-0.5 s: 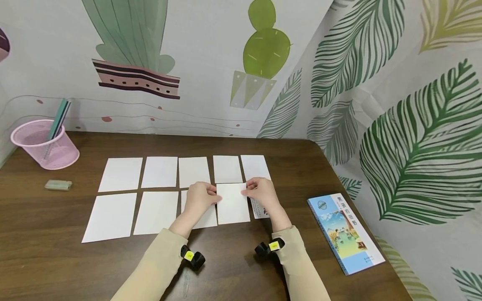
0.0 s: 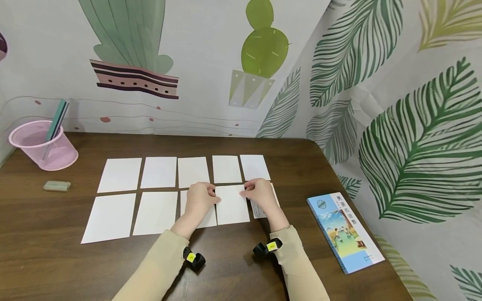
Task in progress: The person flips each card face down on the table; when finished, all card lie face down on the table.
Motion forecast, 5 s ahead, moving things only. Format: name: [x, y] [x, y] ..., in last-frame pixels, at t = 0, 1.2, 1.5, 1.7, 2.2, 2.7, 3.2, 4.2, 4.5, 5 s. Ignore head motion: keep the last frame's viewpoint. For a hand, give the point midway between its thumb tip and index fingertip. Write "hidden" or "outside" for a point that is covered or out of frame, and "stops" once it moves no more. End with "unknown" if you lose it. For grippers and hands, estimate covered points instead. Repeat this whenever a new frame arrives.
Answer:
white card with red calligraphy on one side: [261, 207] [264, 201] [264, 200] [264, 200] [264, 200] [266, 198] [266, 198] [263, 185] [264, 181] [272, 183]
left hand: [218, 195] [251, 196] [257, 195] [258, 195] [255, 193] [259, 195] [258, 197] [263, 183] [265, 183] [257, 181]
right hand: [243, 191] [275, 192] [271, 192] [270, 192] [269, 193] [269, 193] [270, 192] [258, 174] [264, 174] [280, 176]

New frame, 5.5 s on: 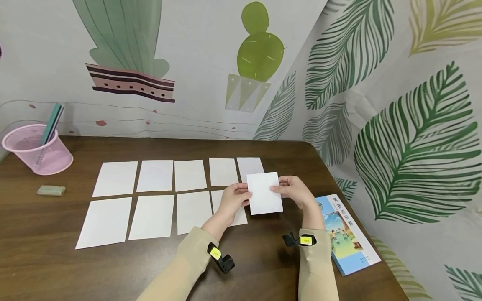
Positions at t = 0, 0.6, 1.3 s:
white card with red calligraphy on one side: [264, 193] [263, 201] [262, 203]

